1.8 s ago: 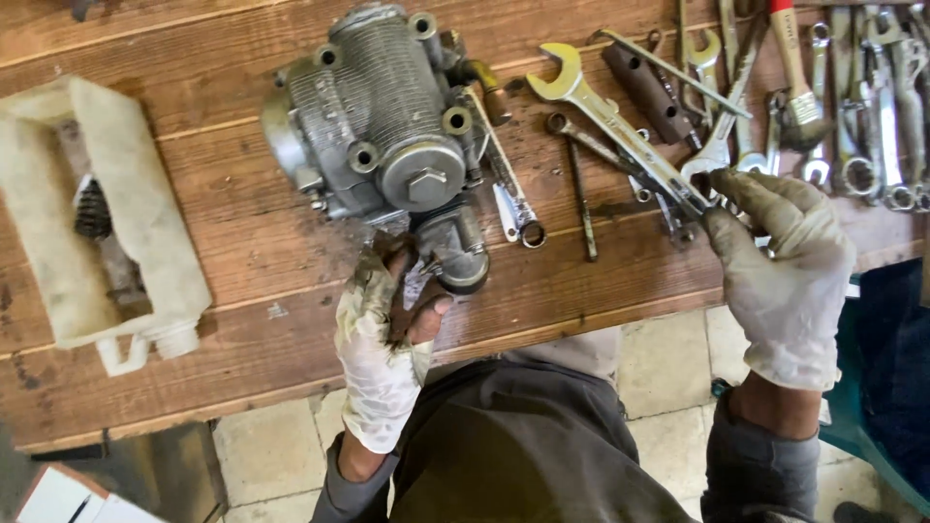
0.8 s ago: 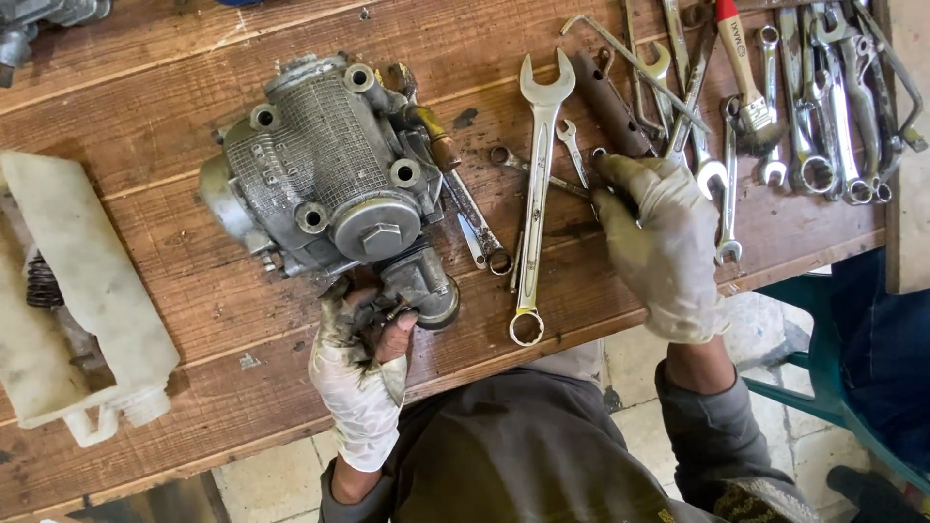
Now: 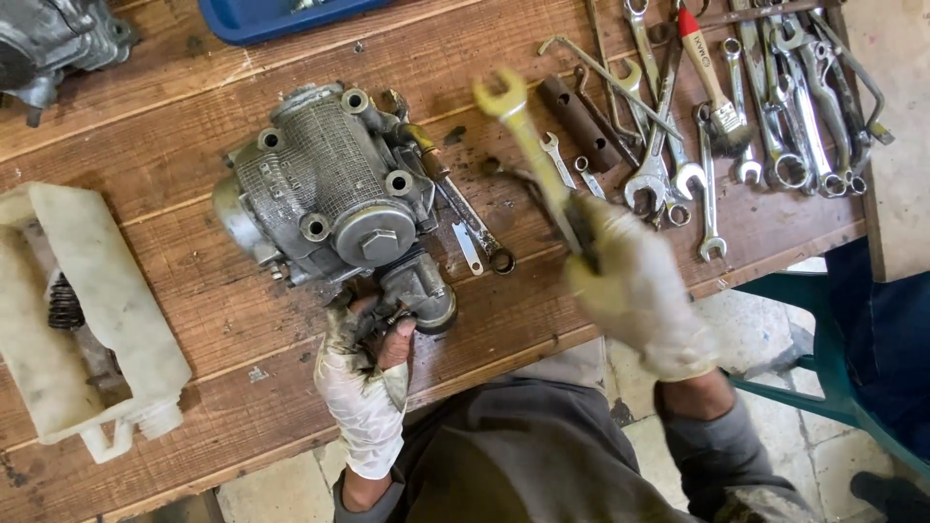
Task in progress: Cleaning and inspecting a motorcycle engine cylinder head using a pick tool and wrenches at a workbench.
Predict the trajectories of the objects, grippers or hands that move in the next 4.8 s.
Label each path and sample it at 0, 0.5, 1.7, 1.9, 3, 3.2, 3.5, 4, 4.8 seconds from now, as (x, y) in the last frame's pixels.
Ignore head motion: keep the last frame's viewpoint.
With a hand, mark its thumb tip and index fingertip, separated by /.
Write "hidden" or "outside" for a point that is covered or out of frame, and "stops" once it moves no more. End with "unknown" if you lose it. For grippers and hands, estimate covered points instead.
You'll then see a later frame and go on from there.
grey metal cylinder head: (325, 189) (329, 190) (323, 193) (328, 189) (338, 205) stops
large silver combination wrench: (543, 171) (684, 57) (695, 83) stops
small silver combination wrench: (559, 164) (559, 164) (559, 164) (562, 181) (324, 429) (305, 433) (334, 410) (372, 379) (387, 345)
dark offset ring wrench: (535, 192) (664, 89) stops
right hand: (579, 273)/(562, 212) (667, 143)/(687, 68) (578, 206)/(588, 170) (586, 222)/(583, 188) (406, 349)/(389, 330) (390, 349)/(371, 325) (413, 336)/(401, 306) (446, 319)/(434, 302) (428, 307)/(427, 295)

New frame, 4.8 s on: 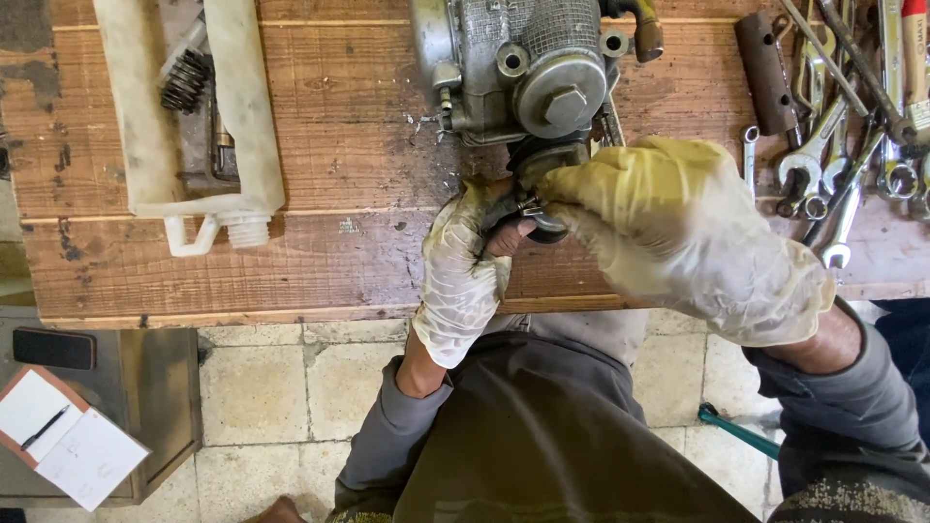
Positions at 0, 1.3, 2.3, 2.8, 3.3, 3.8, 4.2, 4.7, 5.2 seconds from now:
small silver combination wrench: (543, 212) hidden (598, 199) (586, 200) (575, 200) (580, 202) (699, 197) (670, 184) (629, 189)
left hand: (527, 221)/(510, 182) (518, 220)/(510, 186) (528, 231)/(509, 187) (524, 227)/(502, 192) (518, 219)/(507, 185) (523, 214)/(514, 181) (539, 232)/(491, 173) (586, 206)/(534, 145) (567, 191)/(545, 151)
right hand: (560, 206)/(550, 201) (551, 183)/(537, 170) (599, 187)/(590, 191) (576, 191)/(529, 189) (589, 198)/(585, 165) (593, 193)/(597, 178) (747, 215)/(683, 208) (678, 178)/(672, 166) (659, 150)/(631, 126)

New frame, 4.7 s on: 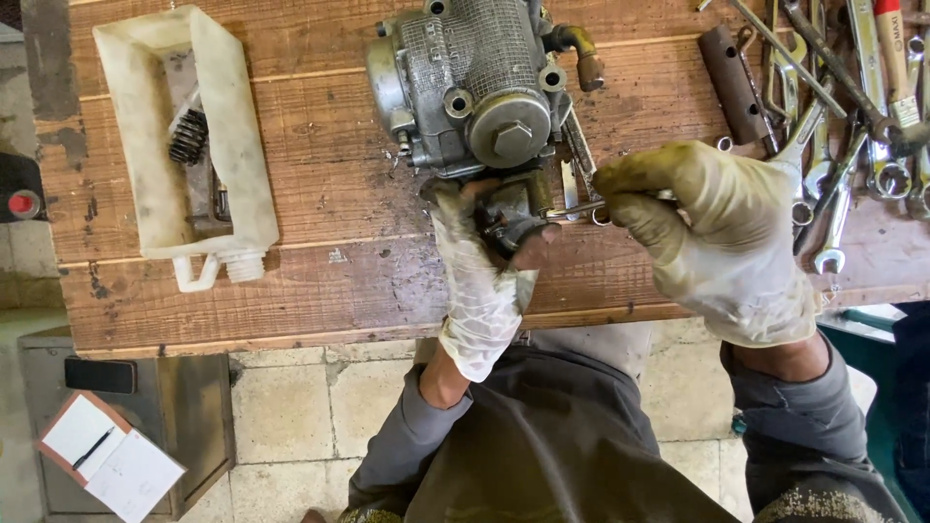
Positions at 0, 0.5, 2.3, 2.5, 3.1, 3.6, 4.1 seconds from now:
small silver combination wrench: (602, 205) (577, 210) hidden (572, 212) (588, 194) (596, 198) (665, 187)
left hand: (544, 225)/(487, 172) (525, 212)/(503, 175) (547, 221)/(505, 179) (543, 222)/(501, 179) (535, 220)/(484, 180) (539, 220)/(498, 178) (536, 233)/(447, 196)
right hand: (605, 199)/(602, 188) (603, 170)/(569, 151) (635, 149)/(591, 119) (614, 179)/(568, 147) (592, 184)/(573, 178) (624, 188)/(630, 182) (687, 183)/(672, 160)

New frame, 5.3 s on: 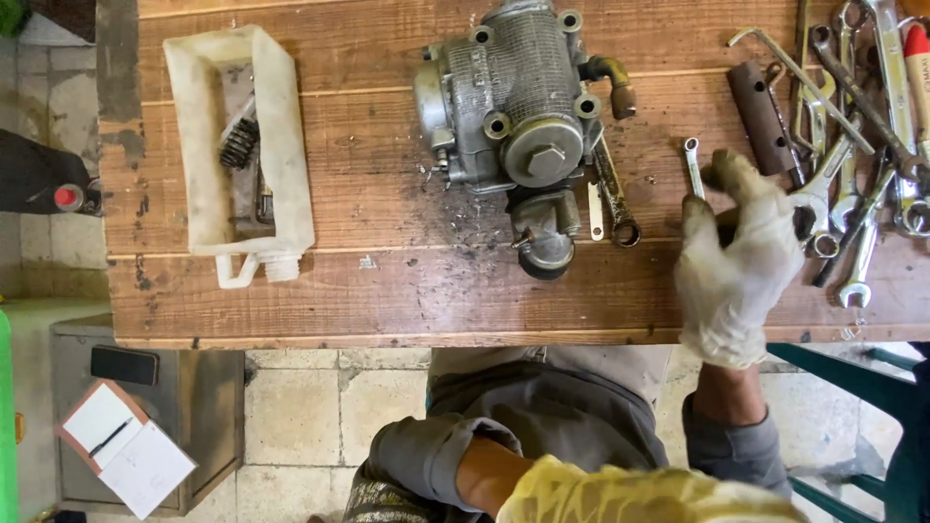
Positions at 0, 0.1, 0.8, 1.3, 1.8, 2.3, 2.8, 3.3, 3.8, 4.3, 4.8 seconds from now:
tarnished medium combination wrench: (606, 171) (606, 171) (606, 171) (606, 171) (606, 171) (606, 171) (599, 134) (662, 113) stops
left hand: outside (788, 491)/(735, 465) (543, 152)/(513, 22) (541, 142)/(511, 37) (537, 141)/(505, 35) (523, 143)/(493, 42) (518, 147)/(489, 42) (526, 149)/(471, 6) (540, 123)/(514, 7) (516, 94)/(494, 13) (484, 127)/(448, 53)
right hand: (701, 202)/(731, 153) (690, 230)/(759, 165) (644, 270)/(649, 243) (615, 301)/(640, 249) (510, 261)/(594, 193) (511, 276)/(587, 193) (596, 205)/(600, 180) (641, 191)/(675, 153) (512, 263)/(593, 186) (532, 260)/(602, 177) (584, 238)/(627, 137)

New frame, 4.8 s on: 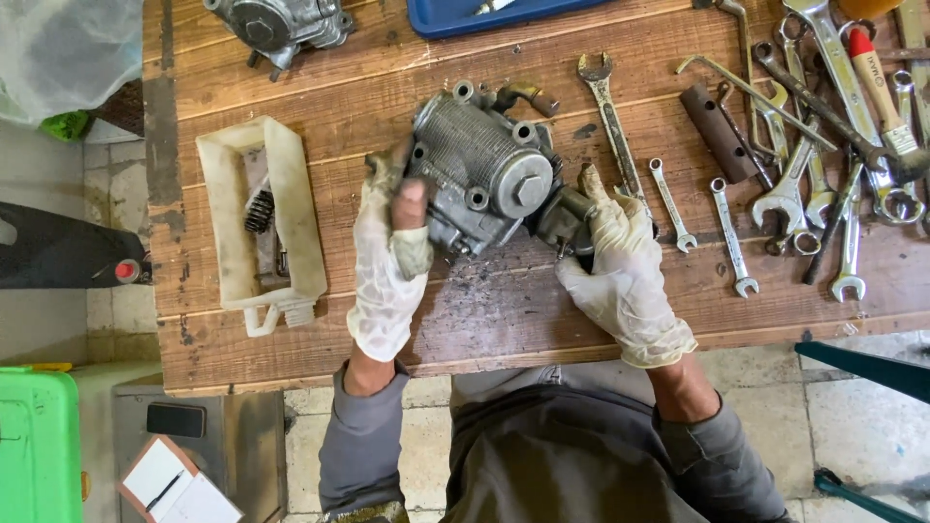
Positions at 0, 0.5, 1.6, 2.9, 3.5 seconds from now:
left hand: (442, 179)/(411, 122) (366, 173)/(374, 143) (443, 164)/(416, 111) (456, 242)/(404, 120) (415, 218)/(398, 136)
right hand: (562, 261)/(586, 168) (563, 246)/(602, 168) (564, 247)/(592, 179) (567, 245)/(607, 181) (568, 241)/(607, 187)

